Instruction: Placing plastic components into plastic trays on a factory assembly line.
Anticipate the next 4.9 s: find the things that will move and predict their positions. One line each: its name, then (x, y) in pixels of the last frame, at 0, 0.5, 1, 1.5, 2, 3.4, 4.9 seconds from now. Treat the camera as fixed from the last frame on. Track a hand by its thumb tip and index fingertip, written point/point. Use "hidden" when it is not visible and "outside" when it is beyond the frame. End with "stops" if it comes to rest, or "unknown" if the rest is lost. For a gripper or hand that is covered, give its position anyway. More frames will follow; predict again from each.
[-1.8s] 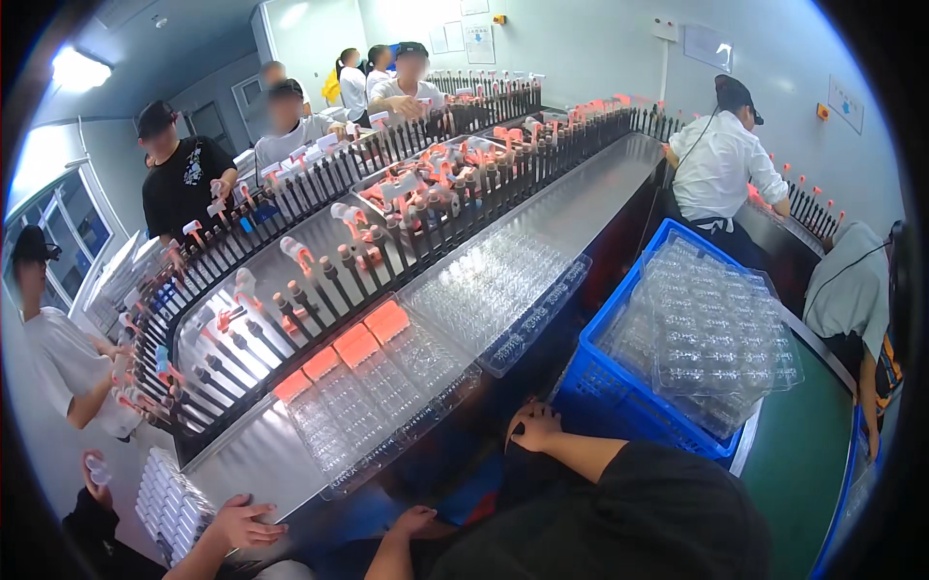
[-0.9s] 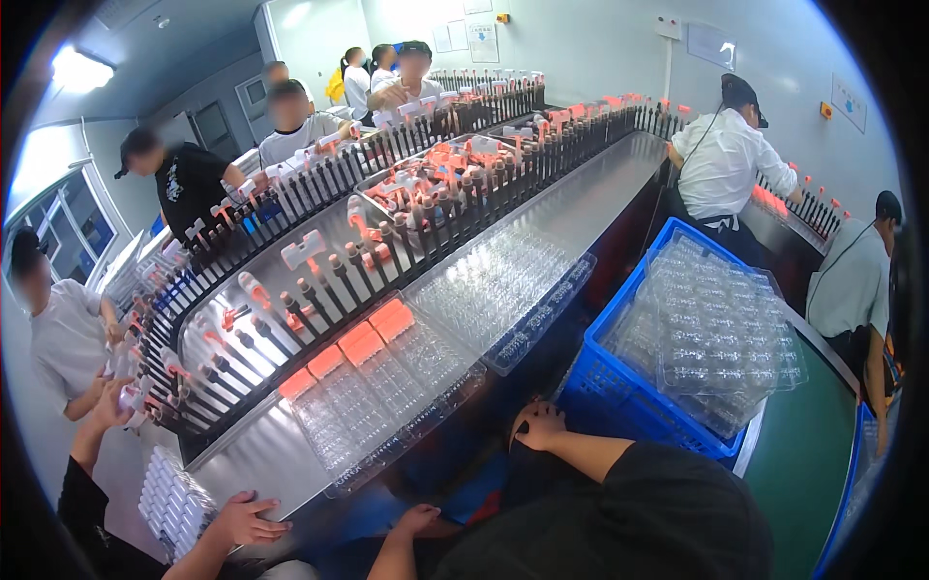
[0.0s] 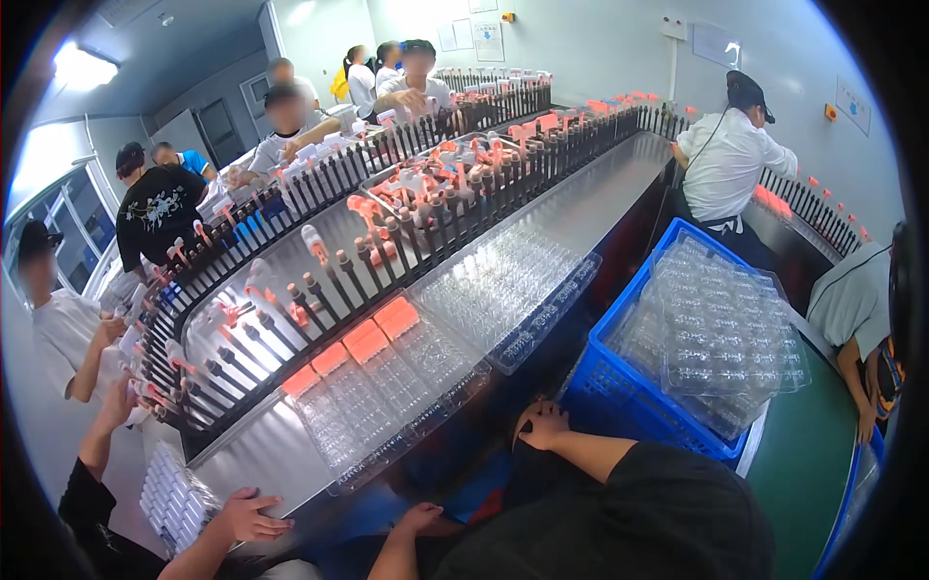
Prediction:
orange plastic shell: hidden hidden hidden hidden hidden (328, 362) (307, 384)
left hand: (444, 507)/(441, 512) (445, 505)/(444, 509) (446, 506)/(444, 511) (448, 507)/(445, 508) (479, 477)/(477, 441) (335, 376)/(325, 352) (279, 370)/(278, 370)
right hand: (520, 438)/(528, 415) (520, 435)/(528, 413) (520, 435)/(528, 413) (518, 436)/(527, 413) (519, 436)/(525, 414) (514, 440)/(515, 420) (321, 391)/(304, 373)

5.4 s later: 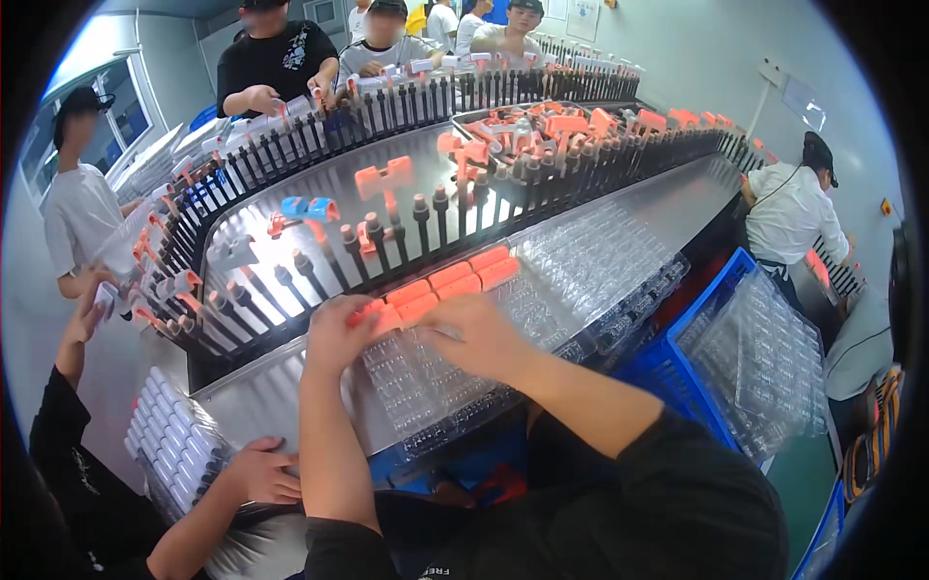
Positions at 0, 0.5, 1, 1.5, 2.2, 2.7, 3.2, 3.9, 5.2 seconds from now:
orange plastic shell: hidden hidden (517, 134) (452, 182) (430, 322) (420, 324) stops
orange plastic shell: hidden hidden (454, 147) (454, 147) (350, 257) (389, 326) (384, 346) (370, 347) (364, 341)
orange plastic shell: hidden hidden hidden (552, 126) (552, 126) (402, 161) (506, 276) stops
orange plastic shell: hidden hidden hidden hidden hidden hidden (475, 144) (372, 187) (385, 356)
left hand: (373, 315)/(367, 303) (384, 327)/(382, 307) (394, 312)/(393, 301) (376, 274)/(362, 253) (336, 275)/(332, 251) (390, 340)/(381, 326) (374, 352)/(382, 338) (385, 215)/(385, 181) (384, 369)/(378, 343)
right hand: (431, 344)/(424, 327) (470, 372)/(462, 345) (518, 166)/(531, 156) (455, 202)/(444, 173) (444, 303)/(430, 284) (405, 172)/(405, 153) (522, 281)/(504, 265) (514, 290)/(496, 282) (472, 306)/(450, 289)

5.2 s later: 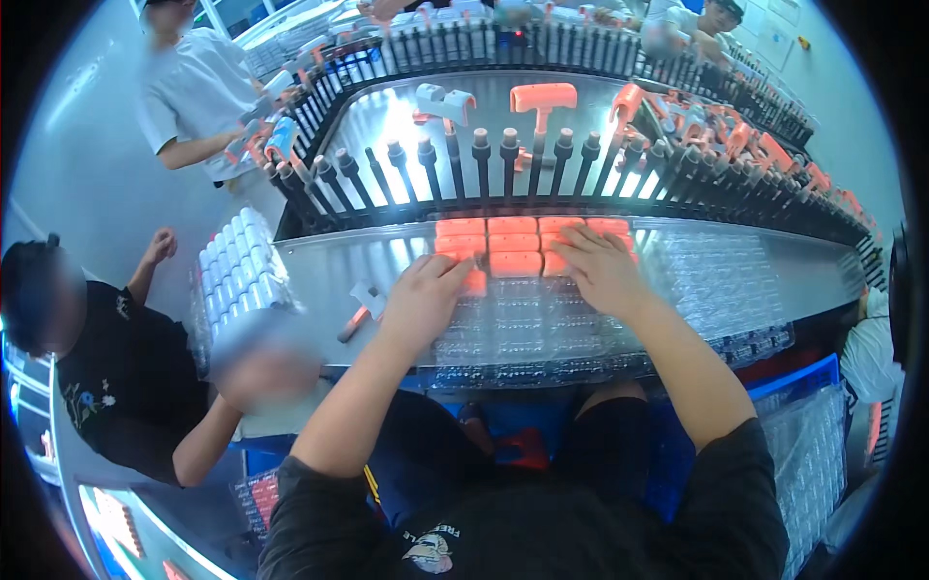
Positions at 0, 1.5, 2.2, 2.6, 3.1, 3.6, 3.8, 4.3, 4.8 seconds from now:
orange plastic shell: (470, 281) (450, 286) stops
orange plastic shell: (543, 97) (543, 97) (230, 116) (486, 308) (428, 319) stops
orange plastic shell: hidden (545, 107) (545, 107) (342, 133) (551, 300) (527, 289) stops
orange plastic shell: hidden (637, 117) (637, 117) (504, 106) (331, 130) (234, 155) (388, 323) (474, 313) (443, 305)
orange plastic shell: hidden hidden hidden (601, 108) (601, 108) (369, 140) (311, 114) (551, 329) (546, 331)
left hand: (464, 293)/(469, 266) (318, 107)/(303, 90) (263, 128)/(250, 121) (484, 330)/(470, 303) (367, 169)/(348, 148) (236, 167)/(246, 148) (382, 304)/(401, 269) (471, 319)/(484, 295) (487, 134)/(488, 101)
right hand: (573, 271)/(560, 245) (586, 276)/(572, 253) (473, 203)/(468, 188) (334, 153)/(333, 131) (539, 312)/(537, 281) (383, 167)/(362, 147) (348, 135)/(348, 110) (557, 336)/(554, 310) (556, 338)/(549, 318)

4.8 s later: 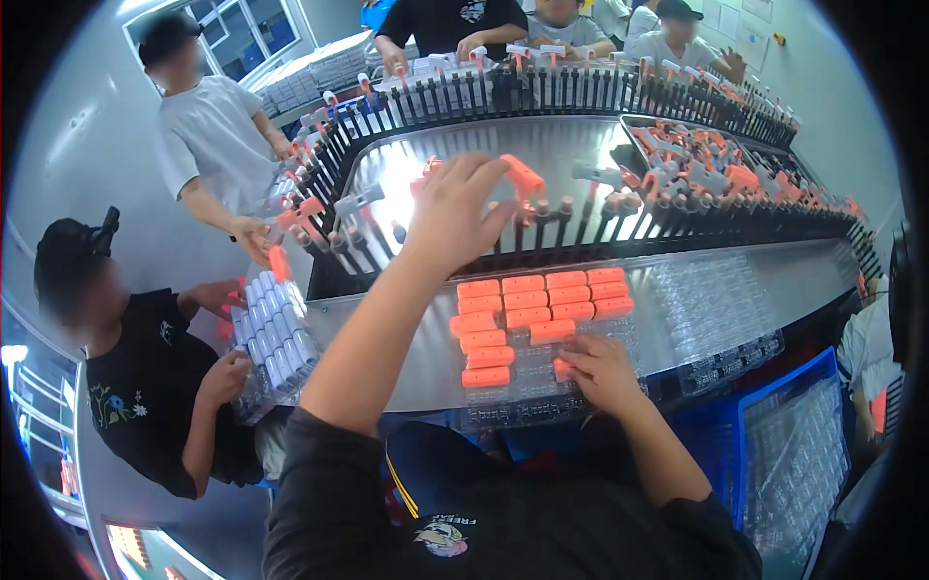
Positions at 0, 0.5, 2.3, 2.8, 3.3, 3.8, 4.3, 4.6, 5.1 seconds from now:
orange plastic shell: (521, 175) (473, 214) (360, 456) (398, 349) (398, 349) (401, 363) (395, 388) (477, 377) (534, 343)
orange plastic shell: hidden hidden (388, 198) (329, 218) (600, 366) (600, 367) (615, 351) (602, 321) (601, 329)
left hand: (507, 205)/(506, 174) (483, 245)/(480, 204) (382, 449)/(370, 434) (379, 330)/(370, 307) (389, 308)/(380, 296) (412, 372)/(394, 350) (404, 391)/(390, 373) (462, 396)/(475, 373) (528, 362)/(542, 336)
right hand: (574, 372)/(566, 356) (568, 376)/(563, 354) (265, 289)/(261, 282) (346, 236)/(334, 223) (598, 382)/(602, 358) (602, 385)/(598, 355) (615, 364)/(613, 335) (602, 333)/(602, 313) (615, 330)/(604, 320)

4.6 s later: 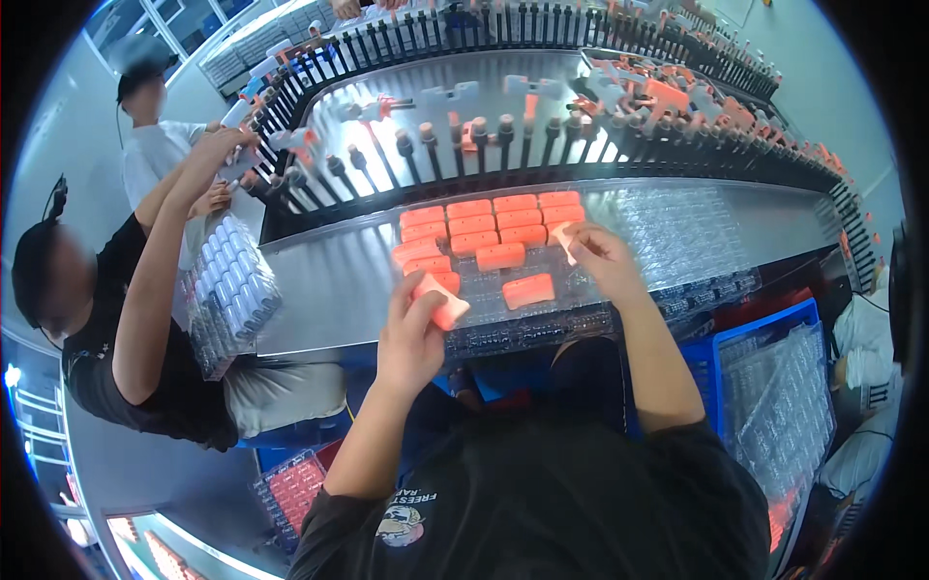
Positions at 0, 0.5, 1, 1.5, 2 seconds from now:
orange plastic shell: (417, 251) (417, 251) (417, 251) (425, 247) (440, 242)
orange plastic shell: (440, 302) (497, 263) (483, 276) stops
left hand: (426, 327)/(437, 301) (492, 287)/(505, 260) (465, 289)/(469, 281) (426, 257)/(404, 245) (378, 199)/(362, 198)
right hand: (568, 256)/(567, 235) (581, 254)/(569, 244) (569, 251)/(558, 241) (511, 268)/(503, 247) (514, 264)/(509, 242)

